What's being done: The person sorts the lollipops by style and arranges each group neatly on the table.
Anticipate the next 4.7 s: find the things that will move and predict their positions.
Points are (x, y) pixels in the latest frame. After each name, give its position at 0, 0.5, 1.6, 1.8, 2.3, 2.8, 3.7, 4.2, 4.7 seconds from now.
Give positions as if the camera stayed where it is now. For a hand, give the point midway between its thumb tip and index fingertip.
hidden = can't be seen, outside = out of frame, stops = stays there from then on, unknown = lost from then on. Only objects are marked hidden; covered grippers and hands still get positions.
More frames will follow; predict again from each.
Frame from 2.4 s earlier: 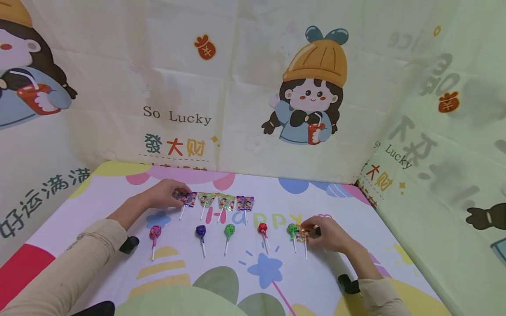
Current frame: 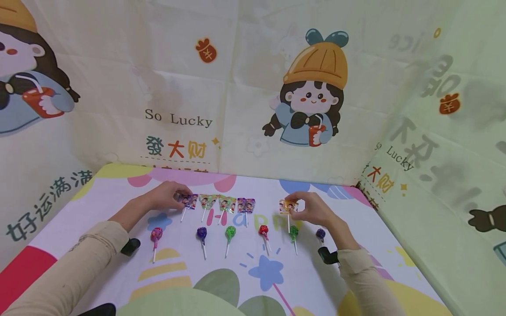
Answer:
orange flat-wrapped lollipop: (288, 209) (276, 204) (266, 207) stops
left hand: (187, 204) (187, 204) (187, 204) (187, 204) (188, 204) (187, 203) (181, 204) (170, 222) (161, 230)
right hand: (288, 210) (275, 205) (266, 207) (265, 208) (267, 209) (269, 208) (260, 215) (246, 226) (230, 232)

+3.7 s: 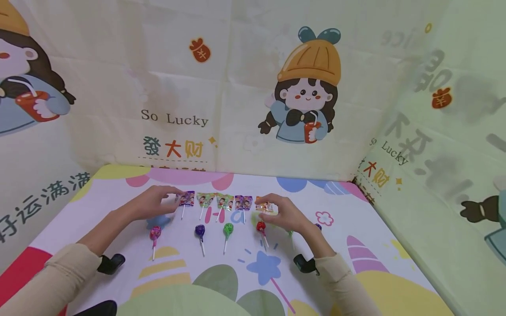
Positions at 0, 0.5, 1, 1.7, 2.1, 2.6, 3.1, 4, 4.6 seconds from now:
pink round lollipop: (155, 234) (155, 234) (155, 234) (155, 234) (155, 234) (156, 234) (157, 233) (180, 228) (179, 229)
left hand: (178, 204) (168, 221) (159, 229) (155, 237) (155, 238) (156, 239) (157, 238) (181, 232) (180, 233)
right hand: (258, 212) (243, 223) (227, 229) (204, 231) (195, 233) stops

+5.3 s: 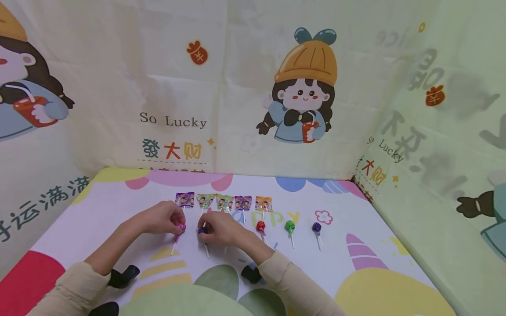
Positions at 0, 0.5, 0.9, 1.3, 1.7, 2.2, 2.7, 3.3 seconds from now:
purple round lollipop: (202, 232) (198, 227) (195, 229) stops
right hand: (197, 235) (193, 229) (189, 231) (188, 231) (188, 230) (195, 226) (207, 224) (221, 224)

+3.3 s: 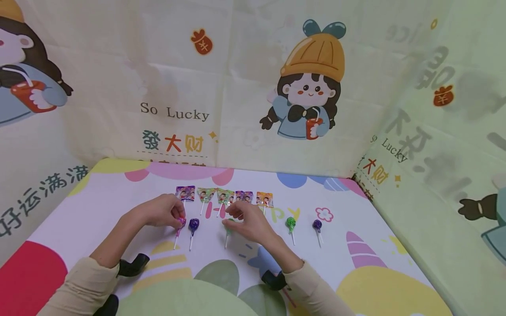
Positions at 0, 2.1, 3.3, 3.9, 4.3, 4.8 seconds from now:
green round lollipop: (229, 226) (221, 222) (206, 226) stops
right hand: (223, 220) (217, 224) (202, 227) (203, 228) (205, 225) (210, 225)

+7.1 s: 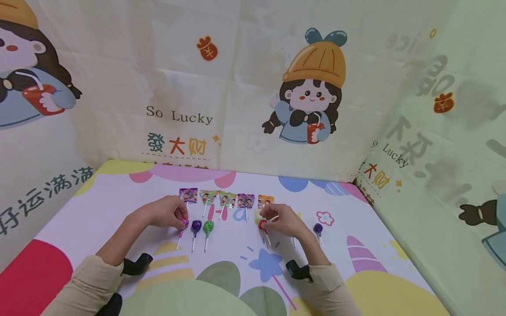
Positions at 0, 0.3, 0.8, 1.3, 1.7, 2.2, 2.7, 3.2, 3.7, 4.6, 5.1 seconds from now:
red round lollipop: (263, 226) (263, 225) (262, 225) (260, 224) (257, 222) (249, 218) (239, 217) (226, 224) (221, 225) stops
right hand: (262, 224) (261, 226) (260, 227) (258, 227) (254, 225) (246, 219) (235, 218) (222, 227) (217, 228) (217, 228) (228, 226)

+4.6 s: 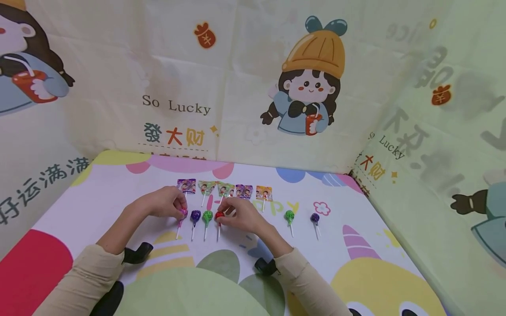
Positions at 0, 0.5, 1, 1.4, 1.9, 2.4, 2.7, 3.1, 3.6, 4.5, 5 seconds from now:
right hand: (216, 219) (227, 217) (237, 218) (244, 217) (255, 214) (261, 212) (266, 210) (268, 209) (269, 209) (284, 209) (287, 216)

